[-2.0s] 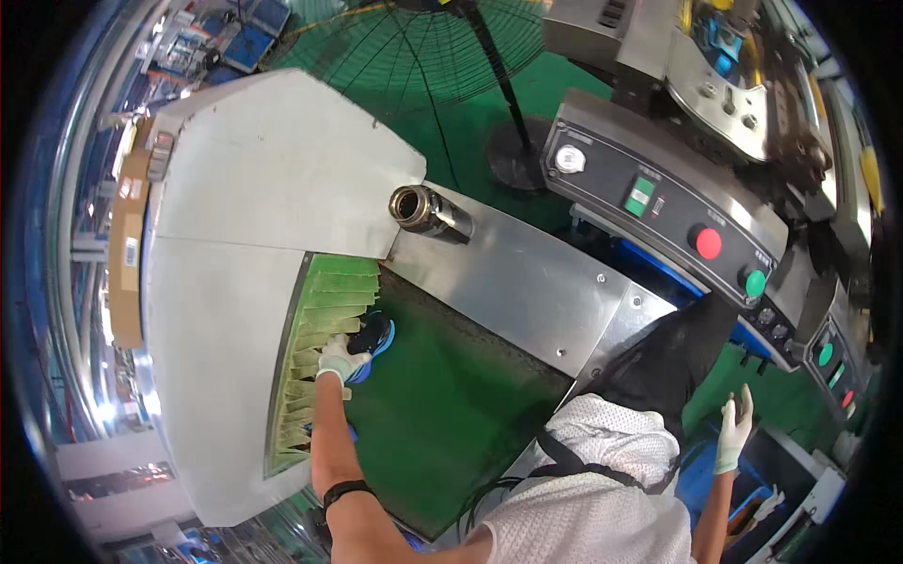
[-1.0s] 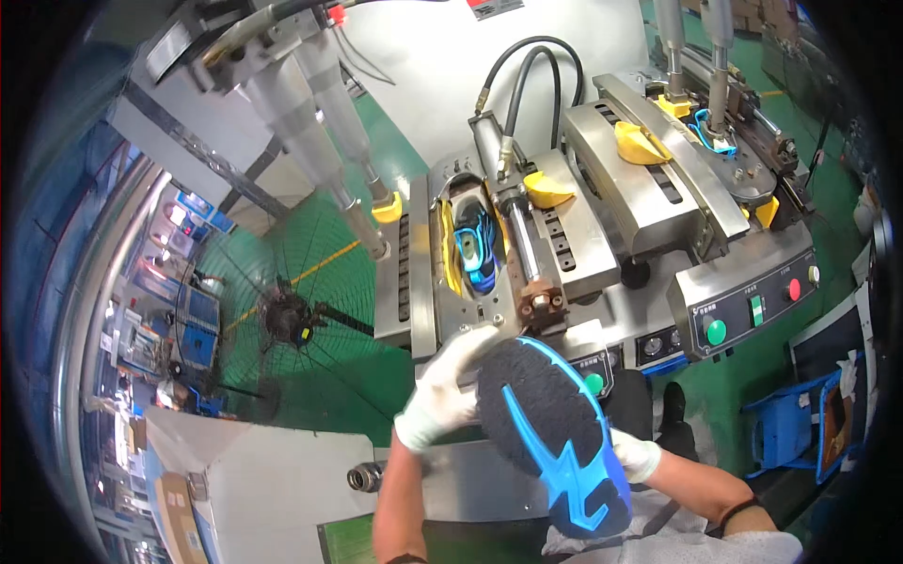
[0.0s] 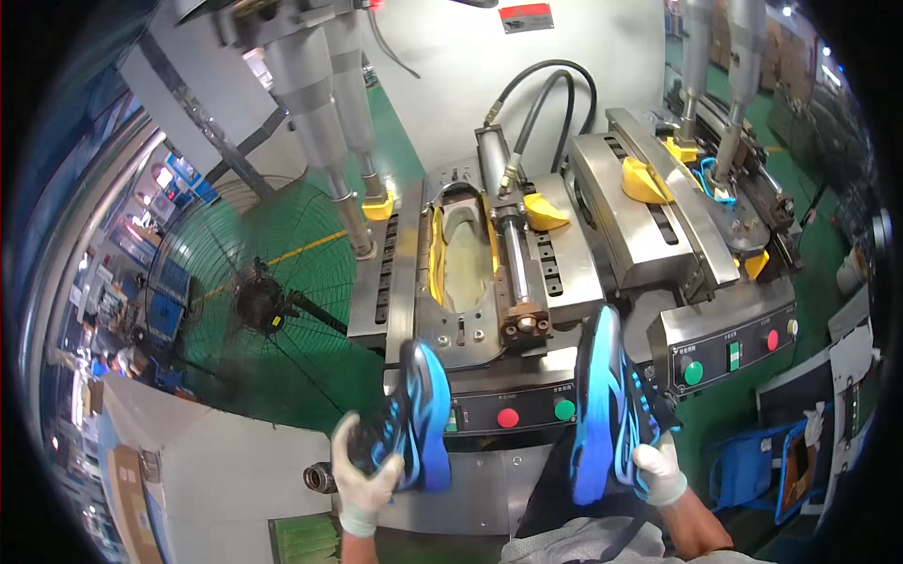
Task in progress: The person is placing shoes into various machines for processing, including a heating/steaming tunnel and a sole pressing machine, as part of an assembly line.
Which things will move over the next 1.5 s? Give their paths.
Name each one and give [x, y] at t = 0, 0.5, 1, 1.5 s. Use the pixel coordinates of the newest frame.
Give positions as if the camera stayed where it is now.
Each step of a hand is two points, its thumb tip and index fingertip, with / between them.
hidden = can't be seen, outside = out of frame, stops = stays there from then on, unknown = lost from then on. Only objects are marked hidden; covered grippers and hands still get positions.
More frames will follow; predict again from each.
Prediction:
black and blue sneaker: [615, 409] [473, 265] stops
black and blue sneaker: [409, 419] [442, 495] [442, 490] [461, 492]
left hand: [399, 454]/[357, 415] [455, 521]/[423, 506] [460, 515]/[429, 504] [458, 499]/[451, 489]
right hand: [631, 451]/[630, 400] [465, 248]/[470, 243] [444, 262]/[464, 249] [550, 445]/[555, 404]

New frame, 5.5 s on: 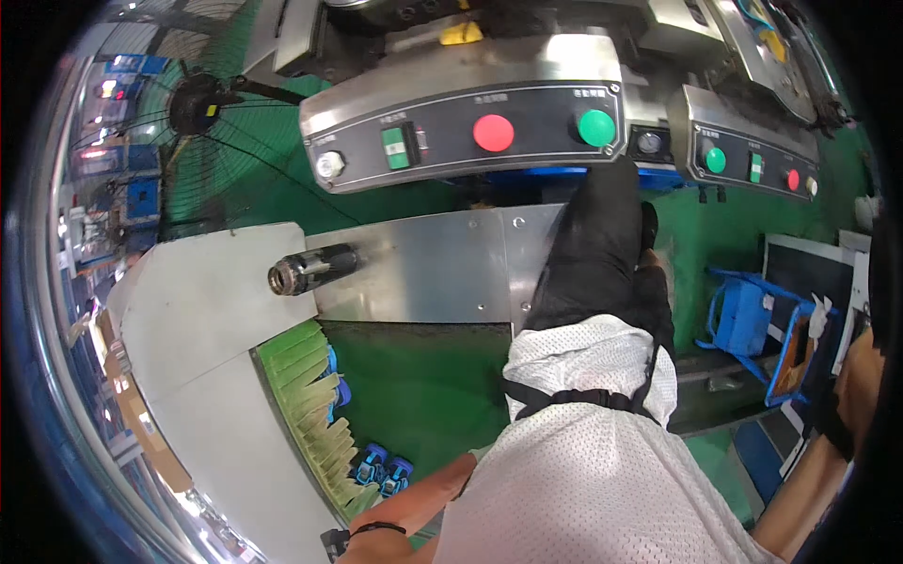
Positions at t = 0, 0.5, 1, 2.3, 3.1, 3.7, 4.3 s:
black and blue sneaker: [397, 477] [397, 477] hidden hidden [406, 475] [426, 416] [720, 244]
left hand: [519, 446]/[521, 439] [496, 460]/[501, 453] [523, 437]/[528, 433] [495, 438]/[500, 433] [402, 476]/[394, 491] [411, 421]/[408, 421] [700, 276]/[714, 255]

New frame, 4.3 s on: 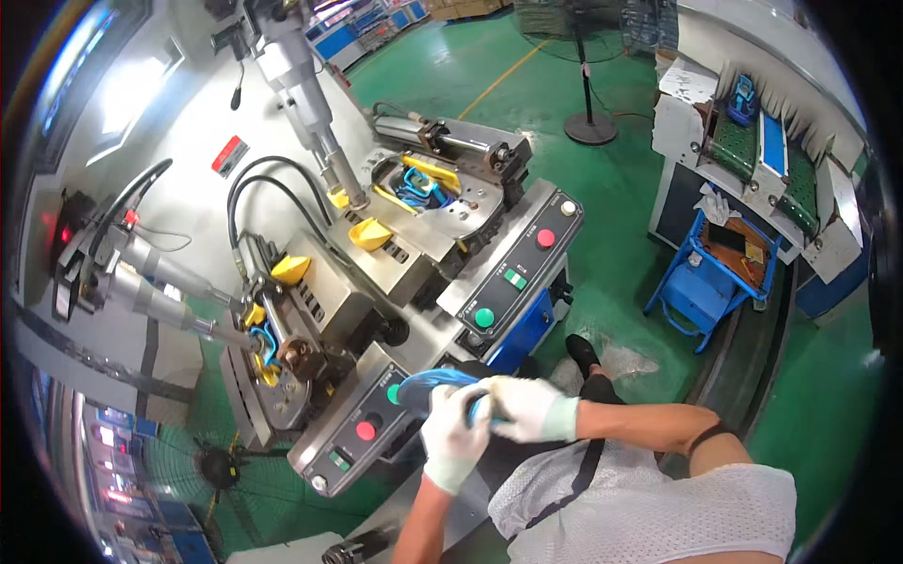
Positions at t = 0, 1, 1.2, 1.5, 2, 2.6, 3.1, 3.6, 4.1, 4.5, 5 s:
black and blue sneaker: [420, 188] [417, 196] [413, 182] [465, 356] [471, 432] [493, 438] [771, 274] [795, 173] hidden hidden hidden
black and blue sneaker: [449, 395] [573, 260] [561, 242] [458, 159] [414, 188] [403, 161] stops
left hand: [488, 405]/[478, 391] [394, 168]/[389, 161] [375, 175]/[367, 163] [444, 375]/[454, 360] [472, 462]/[478, 441] [488, 438]/[487, 417] [723, 390]/[743, 341] [555, 448]/[547, 426] [460, 513]/[453, 507] outside outside
right hand: [490, 427]/[484, 395] [620, 298]/[596, 301] [608, 275]/[598, 273] [485, 160]/[489, 164] [417, 192]/[427, 180] [498, 347]/[496, 295] [720, 340]/[739, 302] [796, 184]/[808, 196] [675, 330]/[678, 315] [601, 329]/[595, 311] [498, 414]/[490, 395]

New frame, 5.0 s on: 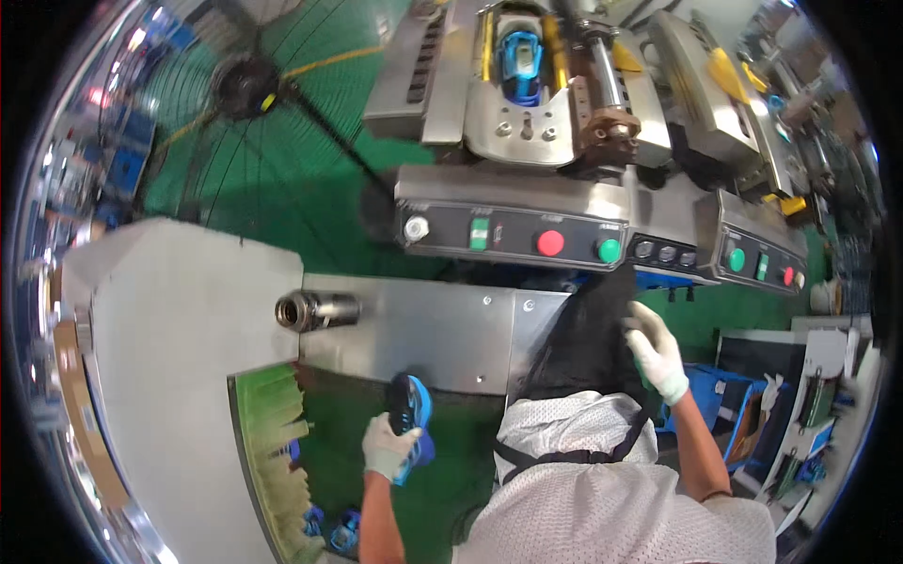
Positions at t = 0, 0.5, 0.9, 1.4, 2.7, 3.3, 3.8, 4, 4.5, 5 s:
black and blue sneaker: [521, 65] [521, 65] [508, 70] [480, 109] [416, 340] [446, 351] [647, 362] [764, 398] [834, 410] hidden
black and blue sneaker: [409, 426] [670, 272] [729, 326] [714, 278] [516, 75] [566, 50] stops
left hand: [417, 432]/[392, 421] [576, 207]/[567, 147] [527, 61]/[495, 37] [465, 124]/[430, 90] [439, 376]/[409, 357] [451, 363]/[427, 340] [647, 335]/[642, 329] [750, 405]/[773, 373] [656, 403]/[669, 381] [583, 354]/[583, 340]
right hand: [632, 337]/[632, 312] [640, 319]/[585, 283] [708, 386]/[689, 327] [695, 338]/[688, 285] [533, 103]/[530, 78] [587, 232]/[594, 179] [608, 415]/[644, 346] [707, 410]/[728, 383] [823, 397]/[817, 412] [725, 358]/[730, 356]

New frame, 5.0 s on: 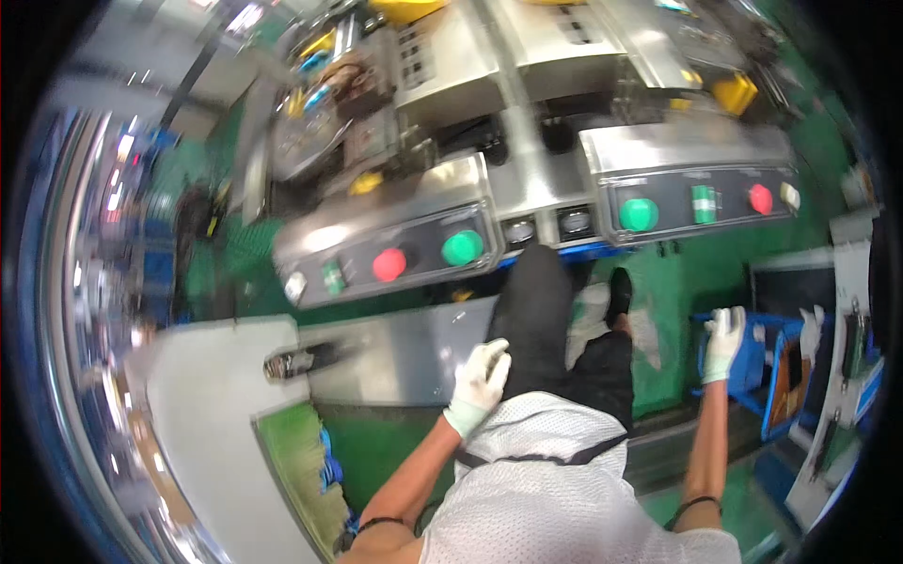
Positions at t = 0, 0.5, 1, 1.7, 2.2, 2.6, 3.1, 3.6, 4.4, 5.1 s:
black and blue sneaker: outside outside outside outside outside [612, 36] [752, 103] [527, 337] [521, 357] [790, 457]
black and blue sneaker: hidden [400, 531] [403, 531] [436, 386] [684, 367] [712, 329] [752, 277] [644, 39] [649, 7] [649, 7]
left hand: [502, 363]/[499, 348] [391, 537]/[382, 547] [394, 544]/[395, 546] [486, 376]/[482, 362] [629, 57]/[598, 16] [603, 4]/outside [661, 81]/[635, 32] [499, 376]/[520, 359] [502, 365]/[521, 343] [706, 506]/[758, 497]
right hand: [726, 313]/[737, 305] [550, 302]/[542, 267] [500, 310]/[483, 277] [493, 393]/[496, 354] [671, 400]/[654, 369] [702, 382]/[681, 348] [735, 323]/[723, 295] [642, 36]/[663, 39] [561, 225]/[578, 177] [705, 446]/[753, 437]

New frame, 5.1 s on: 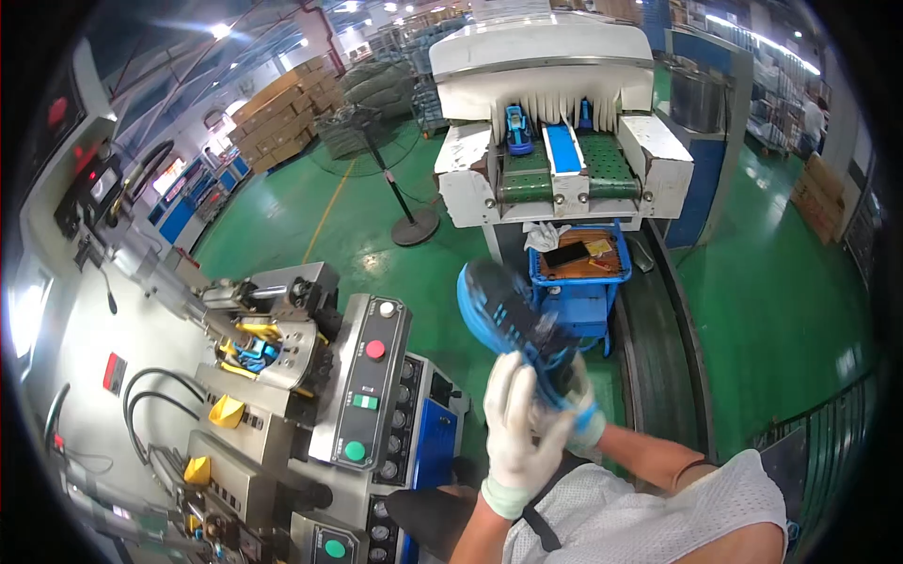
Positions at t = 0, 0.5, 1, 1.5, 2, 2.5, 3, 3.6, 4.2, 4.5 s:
black and blue sneaker: [519, 324] [628, 148] hidden hidden hidden hidden hidden hidden hidden hidden
black and blue sneaker: [218, 536] [218, 536] [218, 536] [218, 536] [218, 536] [218, 536] [218, 536] [231, 540] outside outside
black and blue sneaker: hidden hidden hidden outside outside outside [338, 561] [371, 496] [222, 560] [237, 535]
left hand: [563, 412]/[527, 371] [504, 503]/[496, 491] [490, 506]/[482, 498] outside outside outside [264, 561]/[237, 552] [224, 539]/[206, 542] outside outside
right hand: [528, 409]/[545, 347] [616, 162]/[629, 159] [629, 188]/[636, 185] [447, 494]/[426, 483] [440, 476]/[420, 472] outside [376, 542]/[375, 540] [412, 489]/[400, 473] [228, 534]/[235, 534] [231, 522]/[231, 511]

